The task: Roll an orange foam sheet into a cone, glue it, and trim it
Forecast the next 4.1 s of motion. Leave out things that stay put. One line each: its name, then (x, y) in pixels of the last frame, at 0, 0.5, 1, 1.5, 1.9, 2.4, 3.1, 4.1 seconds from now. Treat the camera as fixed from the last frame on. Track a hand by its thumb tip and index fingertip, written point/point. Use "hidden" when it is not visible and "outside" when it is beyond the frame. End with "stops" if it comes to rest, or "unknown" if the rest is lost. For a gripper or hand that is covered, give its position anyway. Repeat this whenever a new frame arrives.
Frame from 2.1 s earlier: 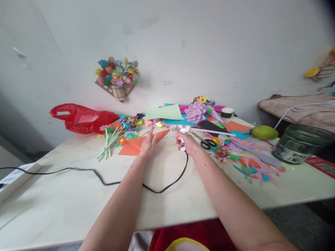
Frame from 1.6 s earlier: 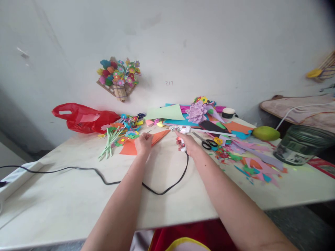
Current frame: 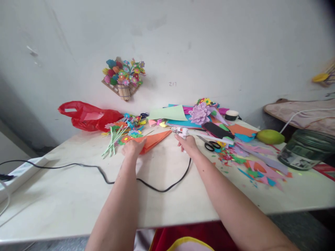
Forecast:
orange foam sheet cone: (149, 142) (148, 136) (140, 123) (150, 128) (152, 134) (147, 133) (144, 132) (142, 123)
white hot glue gun: (182, 132) (181, 133) (170, 139) (165, 140) (168, 143) stops
left hand: (146, 141)/(137, 146) (145, 134)/(140, 139) (132, 128)/(127, 134) (139, 131)/(133, 133) (143, 133)/(137, 134) (137, 128)/(134, 130) (131, 126)/(128, 129) (145, 129)/(152, 129)
right hand: (175, 135)/(178, 140) (176, 137)/(178, 139) (175, 145)/(174, 138) (175, 140)/(172, 138) (179, 132)/(181, 123) (167, 145)/(167, 133) (164, 144)/(164, 134) (158, 141)/(158, 142)

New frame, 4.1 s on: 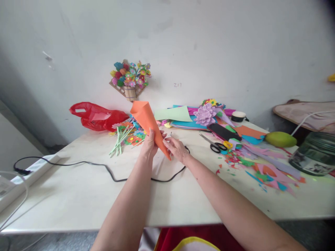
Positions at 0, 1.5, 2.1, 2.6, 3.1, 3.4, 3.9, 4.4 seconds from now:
orange foam sheet cone: (149, 123) (145, 121) (149, 123) (159, 124) (162, 122) (147, 115) (142, 114) (141, 113)
left hand: (151, 129)/(158, 129) (158, 127)/(157, 128) (140, 128)/(159, 132) (149, 129)/(164, 140) (151, 129)/(166, 140) (140, 128)/(156, 132) (138, 129)/(155, 132) (145, 131)/(157, 133)
right hand: (164, 142)/(163, 142) (166, 139)/(164, 143) (163, 132)/(160, 135) (161, 133)/(160, 138) (162, 132)/(162, 136) (157, 137)/(156, 135) (153, 152)/(155, 152) (155, 149)/(157, 148)

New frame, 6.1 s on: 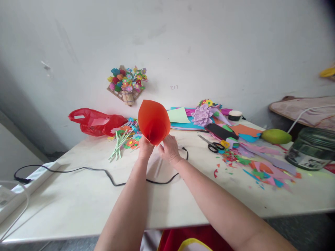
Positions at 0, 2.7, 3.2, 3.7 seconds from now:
orange foam sheet cone: (154, 123) (162, 126) (159, 131) (160, 132)
right hand: (161, 146)/(157, 137) (153, 147)/(156, 140) (153, 145)/(155, 138) (155, 144)/(156, 134)

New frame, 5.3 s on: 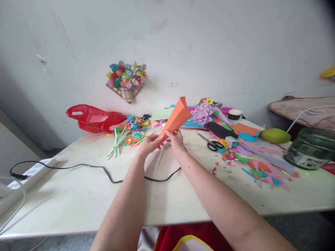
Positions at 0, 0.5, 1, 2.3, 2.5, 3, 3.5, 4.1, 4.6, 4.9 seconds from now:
orange foam sheet cone: (176, 119) (154, 121) (133, 121) (134, 125) (135, 125) (135, 125) (133, 128) (134, 130) (141, 127) (141, 129)
left hand: (163, 137)/(164, 140) (152, 128)/(156, 137) (139, 127)/(145, 130) (139, 127)/(145, 127) (143, 127)/(145, 127) (142, 128)/(144, 128) (142, 129)/(141, 128) (131, 130)/(135, 127) (141, 130)/(145, 127) (141, 131)/(145, 127)
right hand: (167, 130)/(171, 128) (159, 135)/(159, 133) (151, 149)/(151, 145) (155, 144)/(157, 145) (154, 144)/(156, 141) (155, 144)/(155, 143) (156, 145)/(156, 141) (156, 137)/(154, 139) (151, 145)/(153, 143) (153, 145)/(153, 144)

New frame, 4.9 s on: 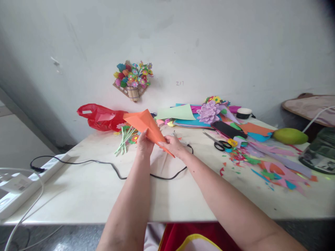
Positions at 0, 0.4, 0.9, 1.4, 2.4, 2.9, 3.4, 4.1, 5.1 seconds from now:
orange foam sheet cone: (147, 127) (147, 127) (149, 125) (143, 122) (153, 128) (152, 125) (153, 123) (153, 120) (154, 120)
white hot glue gun: (178, 139) (178, 139) (178, 139) (173, 139) (183, 125) (178, 127) stops
left hand: (147, 130)/(151, 125) (150, 130)/(150, 127) (154, 130)/(154, 126) (147, 127)/(146, 126) (156, 133)/(154, 130) (157, 133)/(151, 126) unknown
right hand: (159, 143)/(159, 142) (159, 143)/(159, 142) (158, 144)/(160, 143) (175, 138)/(176, 135) (176, 131)/(180, 133) (171, 134)/(174, 135) stops

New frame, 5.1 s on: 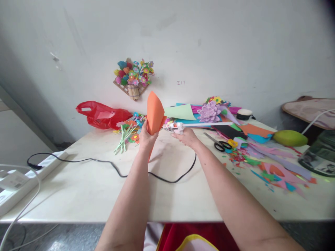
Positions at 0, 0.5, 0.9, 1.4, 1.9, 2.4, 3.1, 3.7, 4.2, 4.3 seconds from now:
orange foam sheet cone: (154, 119) (154, 118) (155, 118) (154, 118) (153, 119) (148, 123) (156, 129) (158, 129) stops
white hot glue gun: (177, 127) (177, 127) (177, 127) (175, 127) (174, 128) (177, 130) (171, 141) hidden hidden hidden
left hand: (158, 132)/(147, 119) (157, 132)/(147, 120) (157, 132)/(147, 119) (157, 132)/(147, 120) (156, 132)/(147, 120) (152, 130)/(148, 123) (149, 124)/(160, 127) (152, 126)/(162, 125) stops
right hand: (172, 135)/(174, 135) (171, 134)/(174, 134) (172, 134)/(174, 134) (171, 136)/(173, 136) (171, 137)/(173, 138) (178, 137)/(179, 134) (173, 136)/(172, 127) (161, 139)/(162, 126) stops

